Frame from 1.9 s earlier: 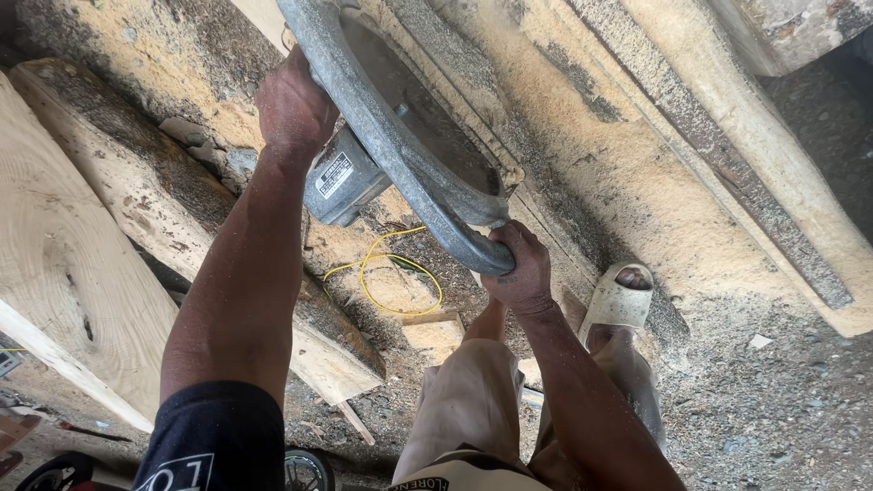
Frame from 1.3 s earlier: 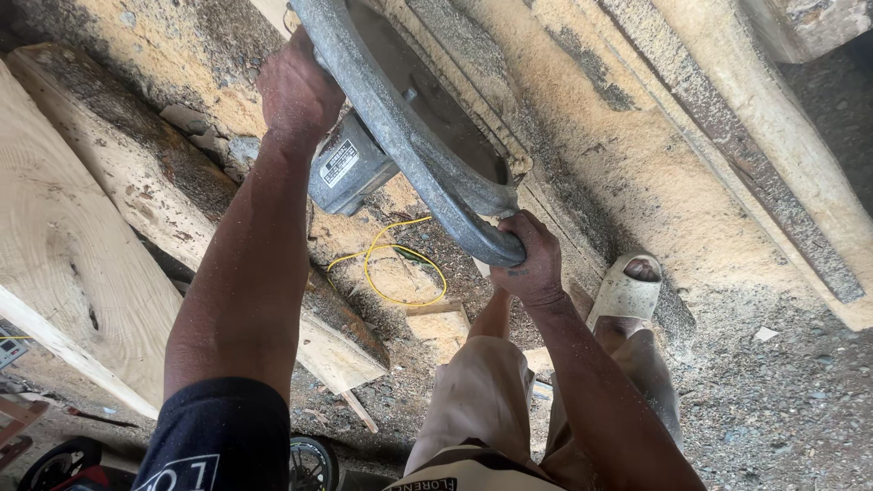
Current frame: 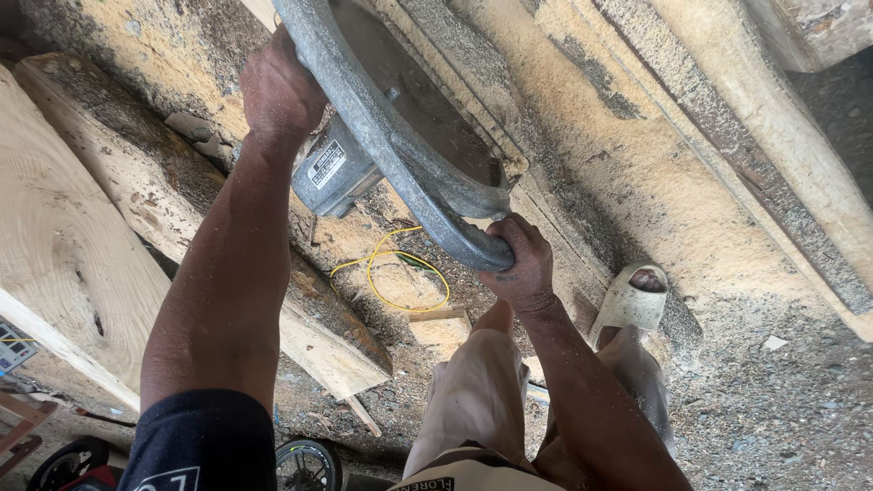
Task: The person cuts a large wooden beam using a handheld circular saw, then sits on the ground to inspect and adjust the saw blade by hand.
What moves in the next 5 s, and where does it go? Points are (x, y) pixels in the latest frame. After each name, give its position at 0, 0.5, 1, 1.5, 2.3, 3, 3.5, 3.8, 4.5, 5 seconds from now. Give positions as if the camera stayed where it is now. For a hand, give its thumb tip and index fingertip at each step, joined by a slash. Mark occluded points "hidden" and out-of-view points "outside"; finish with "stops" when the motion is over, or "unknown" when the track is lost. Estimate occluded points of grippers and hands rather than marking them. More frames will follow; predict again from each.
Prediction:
left hand: (296, 56)/(280, 34) (312, 61)/(306, 48) (323, 63)/(309, 55) (340, 55)/(318, 48) (334, 55)/(310, 38) (337, 52)/(303, 33) (340, 52)/(302, 36) (331, 53)/(301, 35) (284, 59)/(276, 25) (307, 46)/(293, 28)
right hand: (483, 252)/(493, 231) (484, 245)/(493, 228) (488, 234)/(493, 216) (486, 234)/(493, 225) (483, 239)/(491, 220) (482, 241)/(489, 217) (475, 236)/(486, 220) (473, 240)/(484, 220) (474, 243)/(482, 213) (474, 235)/(482, 217)

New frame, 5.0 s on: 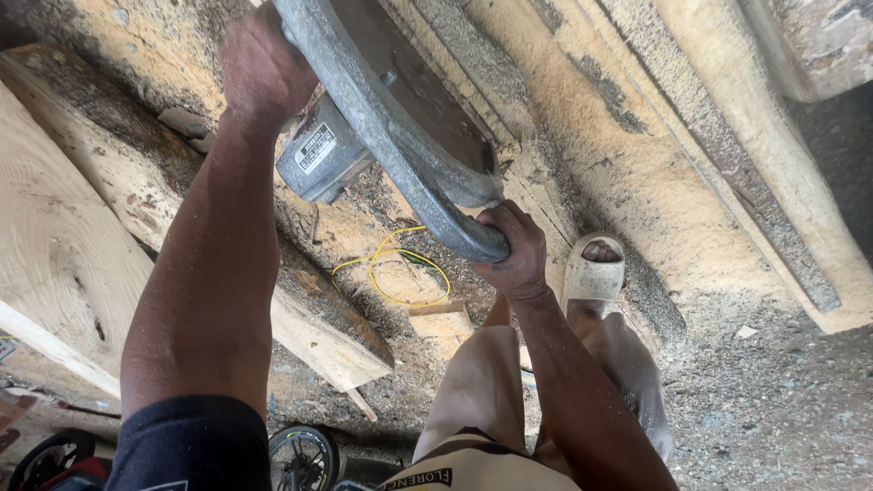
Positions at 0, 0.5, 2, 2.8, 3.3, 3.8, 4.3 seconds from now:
large grey circular saw: (372, 106) (370, 102) (368, 99) (363, 97) (361, 91) (360, 88) (359, 83)
left hand: (306, 40)/(292, 21) (277, 44)/outside (275, 45)/(270, 14) (293, 32)/(272, 2) (261, 35)/outside (262, 36)/outside (262, 28)/outside
right hand: (474, 237)/(483, 220) (472, 238)/(482, 215) (471, 241)/(482, 215) (469, 235)/(478, 211) (465, 229)/(475, 208) (466, 231)/(474, 208) (467, 226)/(475, 199)

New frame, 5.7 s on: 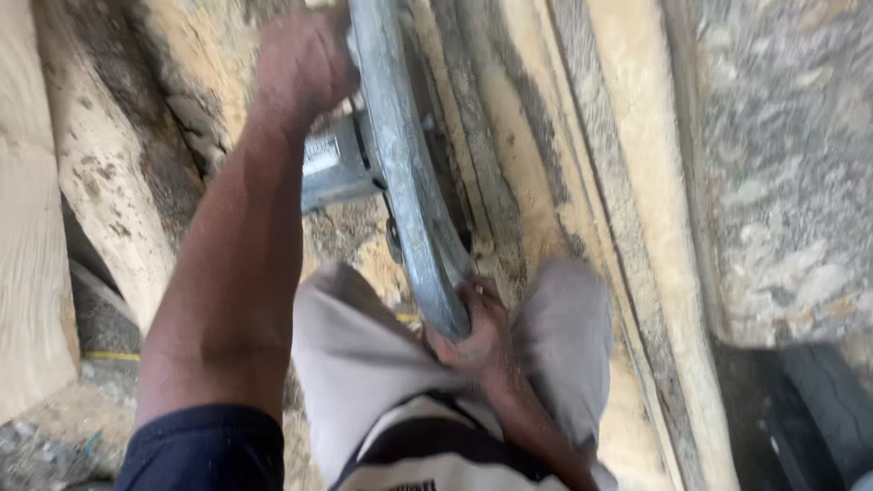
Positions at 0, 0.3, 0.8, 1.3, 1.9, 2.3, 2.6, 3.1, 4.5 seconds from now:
large grey circular saw: (387, 143) (387, 159) (390, 161) (373, 198) (375, 175) (372, 170) (371, 169) (370, 183) (368, 183)
left hand: (329, 72)/(337, 51) (355, 70)/(346, 51) (340, 115)/(341, 62) (457, 321)/(381, 281) (461, 314)/(385, 267) (461, 307)/(386, 262) (456, 304)/(383, 258) (451, 309)/(374, 260) (454, 315)/(377, 266)
right hand: (430, 325)/(444, 302) (426, 329)/(443, 310) (419, 333)/(434, 311) (423, 344)/(434, 307) (428, 335)/(441, 300) (429, 334)/(443, 299) (426, 330)/(442, 296) (414, 340)/(445, 295) (416, 333)/(442, 298)

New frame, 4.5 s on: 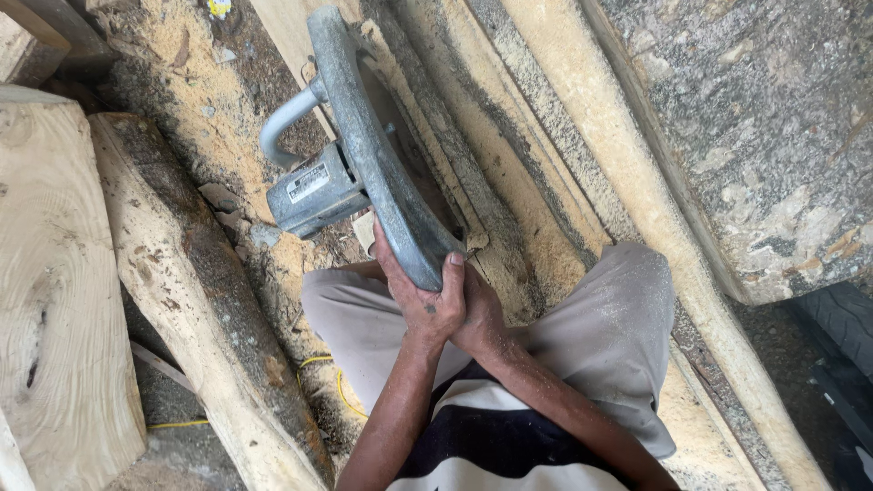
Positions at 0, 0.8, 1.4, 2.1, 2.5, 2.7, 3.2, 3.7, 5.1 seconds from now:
large grey circular saw: (360, 150) (366, 150) (364, 147) (352, 139) (345, 144) (337, 139) (348, 133) (347, 128) (344, 121)
left hand: (455, 252)/(378, 216) (453, 252)/(375, 217) (455, 260)/(377, 222) (454, 241)/(371, 199) (455, 242)/(375, 197) (449, 253)/(366, 209) (444, 239)/(366, 197) (437, 233)/(360, 191) (426, 221)/(349, 186)
right hand: (427, 295)/(447, 261) (423, 292)/(435, 263) (427, 292)/(438, 261) (426, 270)/(438, 241) (423, 275)/(448, 228) (427, 279)/(449, 242) (416, 286)/(427, 252) (414, 282)/(424, 255) (413, 286)/(421, 255)

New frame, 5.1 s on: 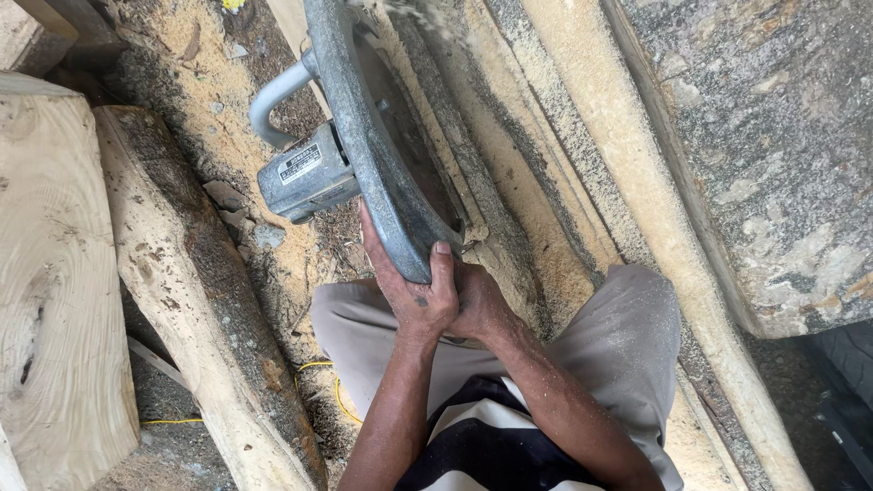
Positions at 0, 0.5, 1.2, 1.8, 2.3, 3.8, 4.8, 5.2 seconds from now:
large grey circular saw: (357, 134) (371, 138) (369, 130) (377, 131) (383, 141) (378, 167) (358, 159) (351, 148)
left hand: (440, 245)/(362, 207) (442, 240)/(365, 203) (437, 232)/(365, 198) (440, 231)/(365, 201) (441, 233)/(367, 203) (437, 221)/(355, 196) (431, 239)/(356, 205) (433, 239)/(358, 202)
right hand: (420, 300)/(428, 268) (418, 295)/(425, 261) (418, 293)/(423, 249) (414, 298)/(422, 249) (419, 300)/(421, 255) (533, 302)/(534, 304) (454, 321)/(450, 257) (411, 294)/(427, 249)

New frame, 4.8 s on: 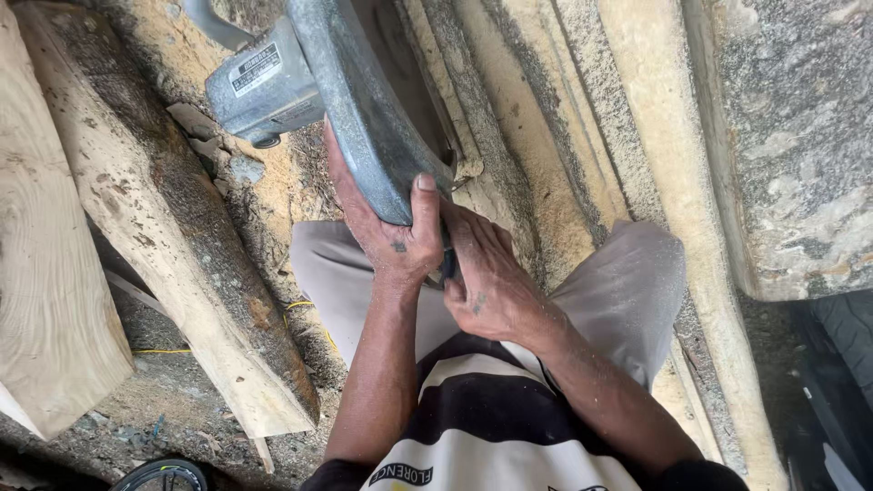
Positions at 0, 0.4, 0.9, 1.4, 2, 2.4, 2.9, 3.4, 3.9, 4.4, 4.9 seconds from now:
large grey circular saw: (336, 75) (327, 59) (322, 47) (330, 66) (357, 41) (353, 43) (345, 39) (330, 40) (328, 35) (320, 34) (319, 31)
left hand: (424, 182)/(334, 135) (426, 182)/(336, 131) (419, 177)/(323, 131) (201, 177)/(171, 149) (210, 69)/(246, 71) (207, 76)/(246, 78) (188, 82)/(224, 71) (185, 84)/(212, 78) (185, 83)/(203, 74) (182, 83)/(201, 77) (173, 77)/(200, 69)
right hand: (446, 272)/(444, 202) (400, 240)/(419, 191) (397, 238)/(421, 192) (420, 234)/(431, 219) (437, 228)/(445, 231) (438, 230)/(449, 230) (427, 237)/(434, 232) (424, 248)/(436, 226) (423, 244)/(433, 224) (423, 250)/(431, 220) (413, 243)/(425, 218)

